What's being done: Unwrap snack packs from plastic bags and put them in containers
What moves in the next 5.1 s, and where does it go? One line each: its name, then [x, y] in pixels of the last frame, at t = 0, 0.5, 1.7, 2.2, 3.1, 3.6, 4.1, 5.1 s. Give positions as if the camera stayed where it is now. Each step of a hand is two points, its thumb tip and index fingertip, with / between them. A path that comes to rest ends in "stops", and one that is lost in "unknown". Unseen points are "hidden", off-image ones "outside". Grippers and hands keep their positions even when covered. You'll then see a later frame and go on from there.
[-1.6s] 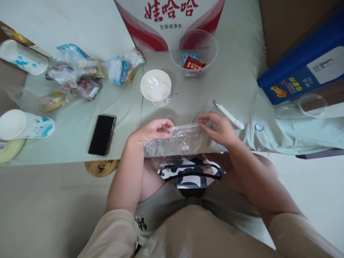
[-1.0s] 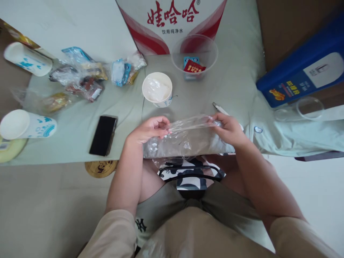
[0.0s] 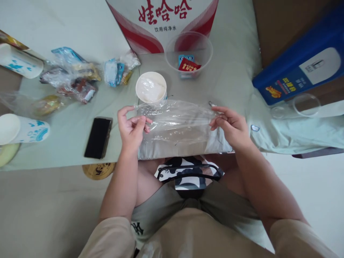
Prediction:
clear plastic wrap: [177, 123] [181, 122] [176, 117] [173, 118] [179, 143] [199, 150] [192, 166] [186, 118]
left hand: [146, 115]/[134, 107] [151, 123]/[150, 117] [142, 108]/[141, 115] [144, 110]/[143, 116] [154, 120]/[153, 127] [153, 108]/[153, 115] [167, 119]/[167, 114] [175, 121]/[173, 121]
right hand: [213, 119]/[209, 110] [214, 118]/[213, 111] [208, 119]/[213, 110] [201, 120]/[192, 119] [198, 137]/[191, 129] [218, 133]/[197, 129] [175, 157]/[181, 154] [198, 121]/[195, 124]

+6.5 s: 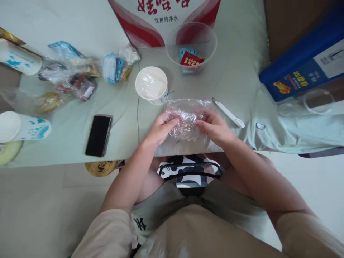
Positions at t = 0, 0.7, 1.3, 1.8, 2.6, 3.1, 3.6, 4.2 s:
clear plastic wrap: [187, 122] [189, 117] [190, 119] [199, 92] [155, 82] [150, 83] stops
clear plastic wrap: [110, 67] [110, 67] [110, 67] [110, 67] [110, 67] [110, 67] [108, 72] [107, 83]
blue snack packs: [113, 69] [113, 69] [113, 69] [113, 69] [113, 69] [113, 69] [110, 73] [107, 85]
left hand: [182, 120]/[179, 117] [174, 118]/[169, 110] [190, 121]/[190, 121] [179, 115]/[176, 123] [167, 114]/[162, 124] [119, 98]/[127, 112] [116, 100]/[119, 110] [118, 102]/[116, 112]
right hand: [193, 121]/[196, 113] [199, 119]/[204, 112] [192, 122]/[197, 120] [183, 96]/[197, 102] [139, 70]/[142, 69] [149, 93]/[144, 90] [110, 72]/[105, 59] [112, 84]/[101, 76]

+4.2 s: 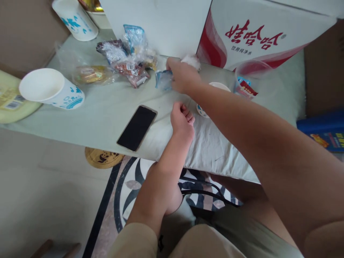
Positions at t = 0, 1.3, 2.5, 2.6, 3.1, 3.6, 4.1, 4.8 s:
clear plastic wrap: [166, 79] [242, 125] [225, 113] [230, 122] [231, 131] [223, 133] [230, 128] [233, 131]
blue snack packs: [164, 80] [242, 127] [227, 117] [232, 124] [233, 135] [233, 141] [239, 131] [240, 133]
white utility knife: hidden [267, 137] [252, 137] [255, 136] [255, 135] [262, 141] stops
left hand: [182, 101]/[181, 111] [254, 138]/[235, 128] [242, 130]/[223, 122] [245, 135]/[226, 126] [235, 145]/[235, 127] [226, 121]/[219, 126] [205, 119]/[207, 121] [222, 130]/[223, 131]
right hand: [176, 82]/[167, 71] [267, 137]/[268, 133] [256, 140]/[253, 138] [257, 138]/[256, 137] [258, 138]/[252, 134] [240, 147]/[234, 135] [272, 140]/[266, 137] [261, 142]/[255, 141]

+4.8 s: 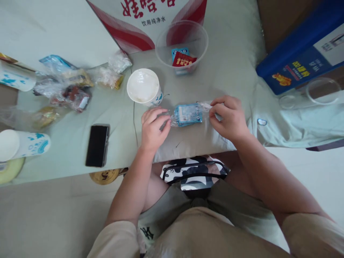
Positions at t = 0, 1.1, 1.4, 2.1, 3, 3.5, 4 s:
clear plastic wrap: [185, 114] [184, 135] [183, 139] [179, 131] [184, 124] [184, 119] [174, 126]
blue snack packs: [188, 114] [189, 120] [189, 121] [186, 122] [205, 114] [222, 61] hidden
left hand: [167, 120]/[171, 120] [179, 152]/[176, 154] [178, 130]/[172, 121] [164, 119]/[166, 125] [166, 119]/[164, 121] [170, 115]/[170, 119] [169, 114]/[168, 120]
right hand: [211, 115]/[206, 116] [201, 135]/[201, 137] [201, 125]/[195, 112] [187, 133]/[189, 118] [204, 120]/[202, 111] [220, 67]/[220, 71] unknown

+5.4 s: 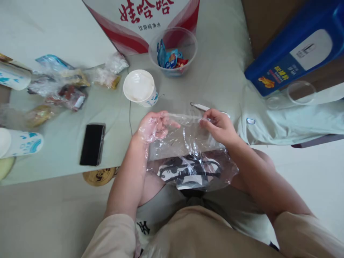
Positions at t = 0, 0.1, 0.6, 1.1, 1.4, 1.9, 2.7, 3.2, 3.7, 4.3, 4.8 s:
clear plastic wrap: [185, 147] [187, 144] [183, 129] [186, 120] [182, 118] [182, 119] [176, 121] [187, 112] [183, 122] [187, 123] [189, 119]
left hand: [162, 108]/[162, 118] [156, 100]/[166, 116] [155, 105]/[157, 113] [151, 100]/[149, 114] [137, 96]/[145, 108] [140, 104]/[144, 113] [122, 107]/[138, 118] [130, 107]/[135, 113] [146, 110]/[144, 116] [151, 126]/[145, 115] [150, 123]/[143, 125]
right hand: [199, 120]/[203, 122] [204, 113]/[209, 116] [209, 105]/[215, 115] [238, 92]/[227, 108] [224, 98]/[221, 100] [225, 102]/[227, 94] [212, 111]/[221, 97] [238, 116]/[252, 92] [220, 112]/[230, 98] [229, 112]/[229, 108] [230, 117]/[231, 118]

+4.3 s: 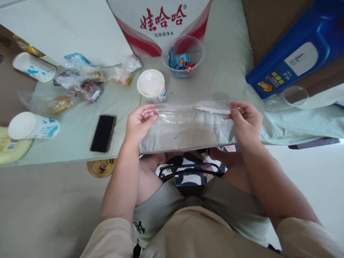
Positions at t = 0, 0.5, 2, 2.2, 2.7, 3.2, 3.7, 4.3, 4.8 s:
clear plastic wrap: [191, 116] [193, 112] [174, 145] [181, 137] [197, 106] [197, 111] [191, 124] [190, 116] [190, 113]
left hand: [159, 116]/[154, 107] [158, 114]/[152, 116] [187, 129]/[182, 128] [177, 112]/[183, 112] [188, 120]/[190, 114] [181, 109]/[179, 111] [179, 109]/[177, 112] [182, 113]/[179, 108] [184, 111]/[181, 109]
right hand: [229, 109]/[229, 105] [230, 112]/[230, 113] [185, 153]/[183, 146] [188, 148]/[192, 147] [200, 123]/[200, 116] [204, 112]/[205, 115] [208, 108]/[207, 105] [200, 112]/[203, 108] [199, 112]/[199, 113]

